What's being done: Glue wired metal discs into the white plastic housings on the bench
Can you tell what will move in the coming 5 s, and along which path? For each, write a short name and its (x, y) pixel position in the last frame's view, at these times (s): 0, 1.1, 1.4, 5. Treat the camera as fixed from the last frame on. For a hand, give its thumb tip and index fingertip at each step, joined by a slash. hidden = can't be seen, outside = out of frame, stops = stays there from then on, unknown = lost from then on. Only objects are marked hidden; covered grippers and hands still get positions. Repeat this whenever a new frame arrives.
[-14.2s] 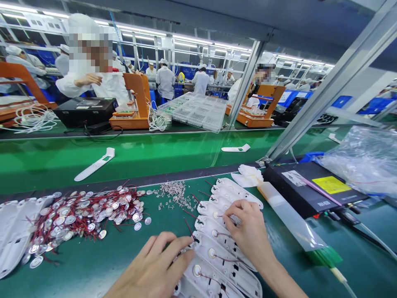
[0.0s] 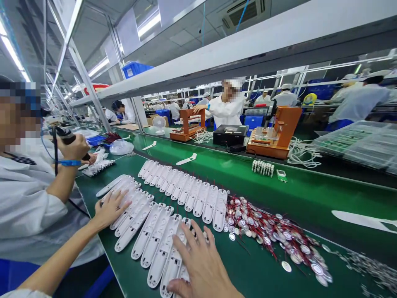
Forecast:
row of empty white plastic housings: (155, 232) outside outside outside
left hand: (128, 199)/(128, 189) (192, 274)/(183, 245) outside/(219, 269) unknown

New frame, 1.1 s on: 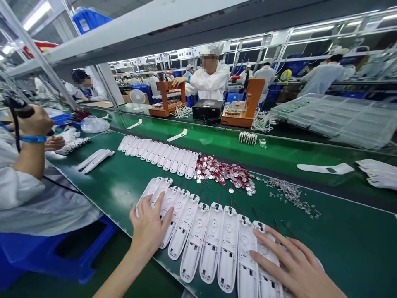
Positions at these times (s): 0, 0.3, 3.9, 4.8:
row of empty white plastic housings: (211, 240) (217, 242) (322, 255) outside
left hand: (167, 206)/(161, 192) (191, 225)/(184, 196) unknown
right hand: outside/(247, 250) (241, 296)/(231, 239) outside unknown

